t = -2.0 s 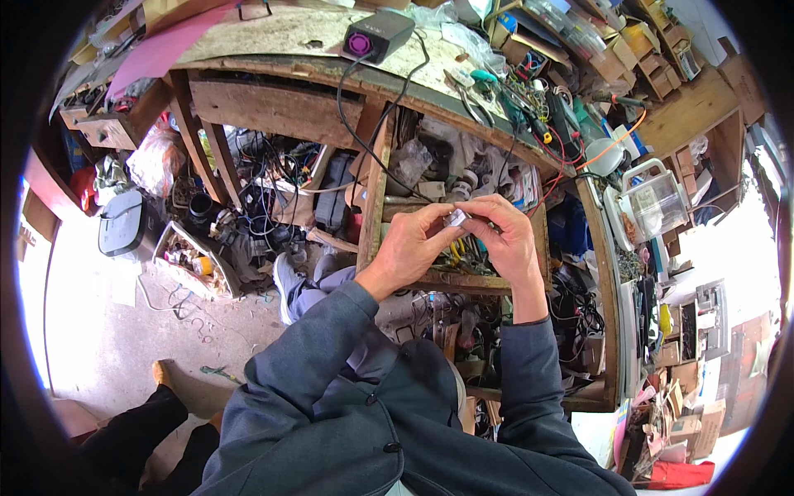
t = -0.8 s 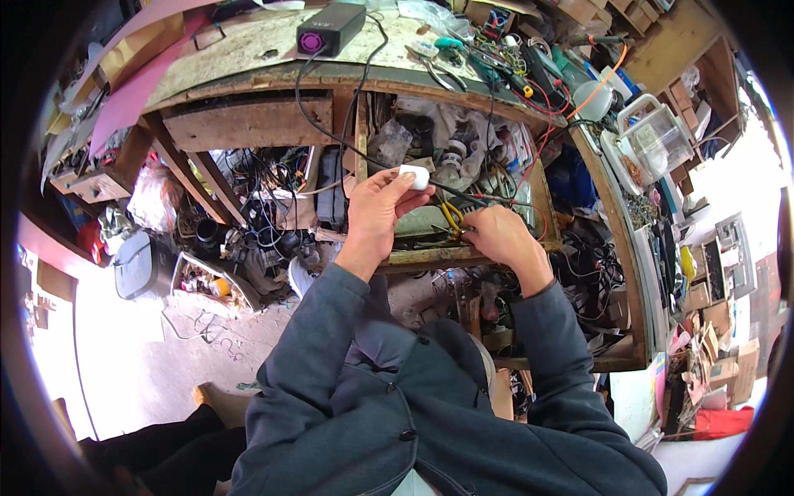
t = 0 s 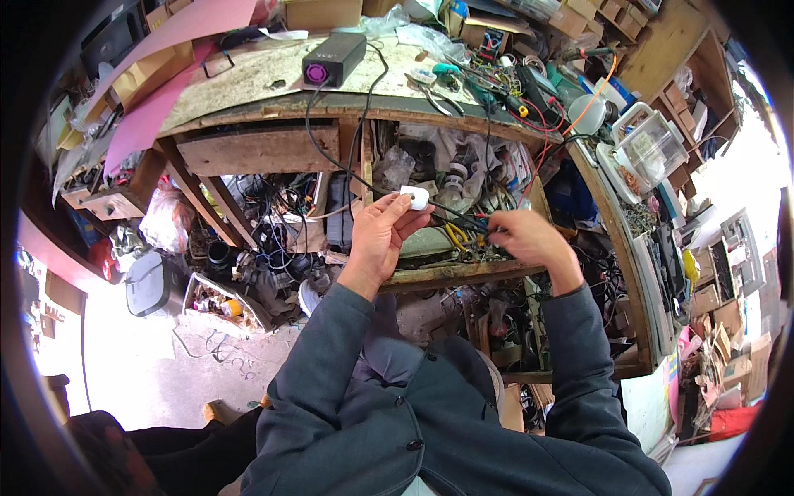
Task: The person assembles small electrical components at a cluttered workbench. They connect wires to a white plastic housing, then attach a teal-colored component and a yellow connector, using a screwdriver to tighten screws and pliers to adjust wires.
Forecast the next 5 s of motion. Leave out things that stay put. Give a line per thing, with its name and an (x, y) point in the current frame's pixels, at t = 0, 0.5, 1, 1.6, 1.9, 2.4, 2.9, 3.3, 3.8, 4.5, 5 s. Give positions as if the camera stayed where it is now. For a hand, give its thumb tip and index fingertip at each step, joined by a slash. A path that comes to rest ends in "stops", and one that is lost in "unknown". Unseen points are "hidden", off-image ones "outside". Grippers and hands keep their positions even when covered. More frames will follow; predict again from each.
white plug with black cord: (414, 197) (427, 206) (426, 210) (430, 213) (431, 214) (430, 215) (429, 216) (428, 217) (384, 185) hidden hidden
yellow and black screwdriver: (491, 231) (457, 201) (436, 188) (441, 184) (441, 184) (439, 183) (435, 188) (432, 193) (511, 155) (474, 205) (448, 222)
left hand: (403, 195)/(414, 191) (420, 201)/(426, 204) (421, 205)/(428, 207) (423, 206)/(433, 211) (424, 208)/(432, 212) (424, 207)/(433, 214) (422, 207)/(431, 213) (419, 209)/(429, 215) (372, 185)/(381, 180) (171, 231)/(172, 213) (152, 248)/(155, 226)
right hand: (496, 236)/(497, 232) (472, 203)/(468, 193) (437, 195)/(420, 174) (431, 189)/(424, 144) (432, 191)/(422, 146) (429, 196)/(420, 149) (438, 199)/(417, 159) (436, 208)/(424, 169) (490, 160)/(528, 117) (465, 213)/(469, 188) (455, 225)/(457, 201)

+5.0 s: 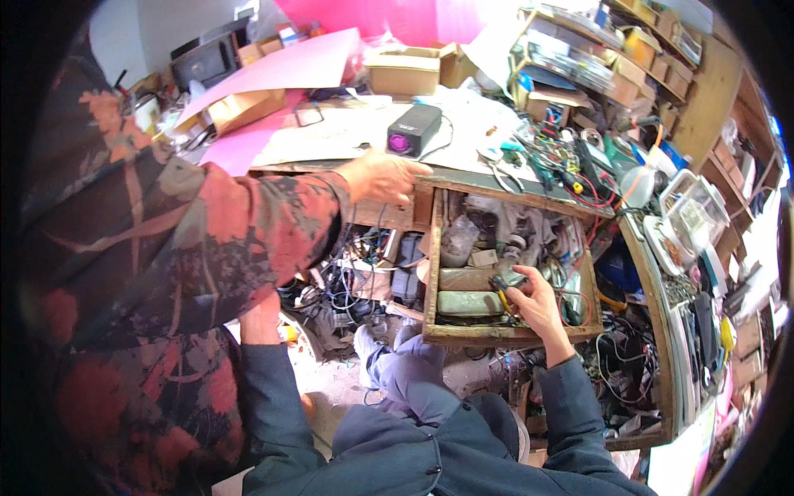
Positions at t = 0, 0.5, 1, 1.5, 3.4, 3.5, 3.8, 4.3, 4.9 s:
white plug with black cord: hidden (258, 245) (262, 253) (259, 271) hidden hidden hidden hidden hidden
yellow and black screwdriver: (502, 288) (500, 289) (510, 309) (510, 308) hidden hidden hidden hidden hidden
teal plastic housing with wired electronics: (511, 148) (511, 148) (511, 148) (511, 148) (511, 148) (511, 148) (509, 142) (501, 156) (465, 271)
left hand: (232, 262)/(238, 244) (250, 253)/(249, 245) (255, 258)/(251, 247) (265, 274)/(257, 262) (483, 315)/(471, 312) (482, 315)/(471, 311) (481, 312)/(472, 309) (479, 302)/(472, 287) (457, 272)/(465, 261)
right hand: (508, 291)/(513, 270) (508, 302)/(507, 276) (525, 311)/(519, 302) (520, 314)/(517, 306) (510, 145)/(523, 141) (507, 147)/(520, 141) (513, 142)/(523, 141) (518, 150)/(516, 153) (487, 250)/(481, 259)

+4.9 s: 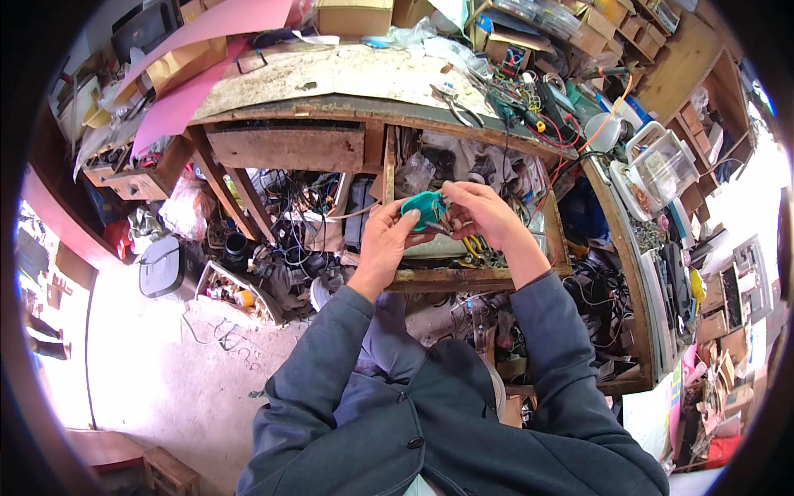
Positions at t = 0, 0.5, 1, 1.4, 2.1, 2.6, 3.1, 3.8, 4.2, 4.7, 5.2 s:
left hand: (415, 212)/(422, 200) (417, 214)/(417, 200) (423, 224)/(419, 193) (422, 226)/(416, 191) (423, 232)/(418, 195) (423, 232)/(419, 196) (426, 230)/(419, 196) (427, 234)/(420, 195) stops
right hand: (447, 187)/(440, 198) (444, 227)/(448, 212) (445, 222)/(445, 211) (444, 228)/(444, 216) (451, 223)/(449, 211) (449, 224)/(448, 211) (447, 227)/(449, 219) (443, 227)/(444, 218) (453, 215)/(450, 204) (445, 216)/(443, 208) (444, 217)/(443, 213)

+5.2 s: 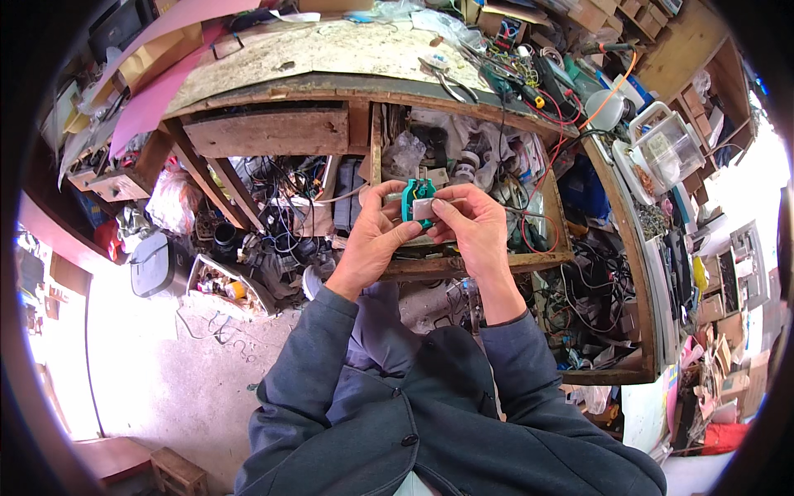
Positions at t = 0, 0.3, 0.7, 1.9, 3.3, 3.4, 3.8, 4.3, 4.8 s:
teal plastic housing with wired electronics: (418, 203) (419, 205) (405, 204) (402, 210) (409, 215) stops
left hand: (419, 225)/(405, 185) (418, 225)/(405, 187) (404, 226)/(394, 187) (403, 219)/(395, 193) (421, 222)/(415, 200) stops
right hand: (437, 202)/(435, 197) (434, 207)/(436, 199) (424, 223)/(426, 217) (420, 223)/(429, 215) (429, 208)/(427, 198) (432, 206)/(431, 198) (437, 207)/(438, 201) (441, 211)/(441, 205) (431, 211)/(432, 206)

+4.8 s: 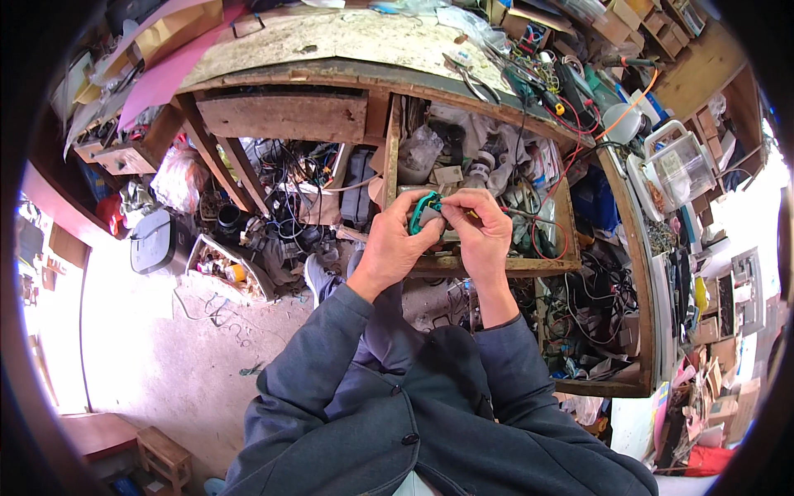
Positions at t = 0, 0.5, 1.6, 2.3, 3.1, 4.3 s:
teal plastic housing with wired electronics: (426, 213) (428, 213) (409, 208) (407, 210) (420, 192) (422, 193)
white plastic cover with teal face: (458, 58) (458, 58) (458, 58) (458, 58) (465, 62) (457, 183)
left hand: (440, 221)/(435, 198) (439, 220)/(429, 193) (409, 207)/(418, 192) (412, 213)/(419, 199) (428, 191)/(426, 181) (425, 194)/(426, 174)
right hand: (446, 208)/(448, 203) (447, 215)/(451, 211) (430, 217)/(432, 218) (430, 220)/(431, 223) (461, 71)/(469, 63) (461, 202)/(474, 177)

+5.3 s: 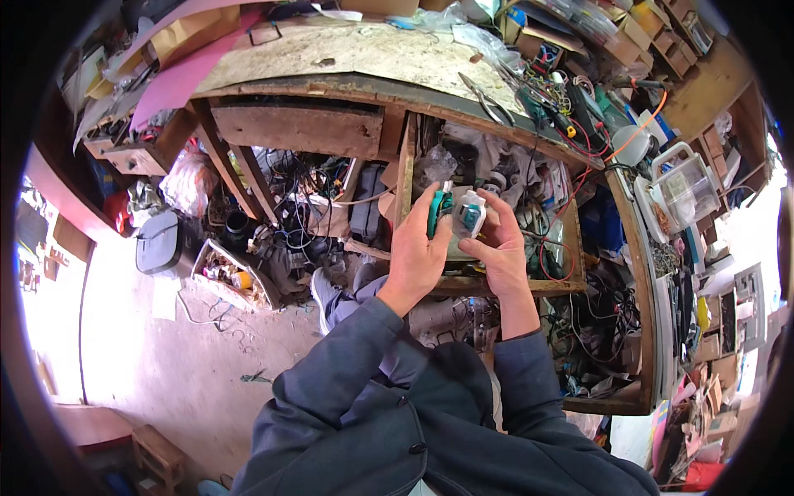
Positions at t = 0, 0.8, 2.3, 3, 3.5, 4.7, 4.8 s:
white plastic cover with teal face: (470, 215) (469, 213) (471, 215) (456, 220) (455, 221) (464, 213) (465, 215)
left hand: (447, 220)/(437, 187) (457, 224)/(448, 193) (459, 235)/(448, 192) (444, 231)/(445, 197) (444, 226)/(447, 199) (435, 215)/(445, 194) (439, 218)/(444, 194)
right hand: (458, 246)/(478, 191) (457, 243)/(477, 192) (459, 241)/(472, 198) (446, 244)/(465, 201) (444, 244)/(471, 206) (450, 237)/(474, 201) (454, 237)/(473, 199)

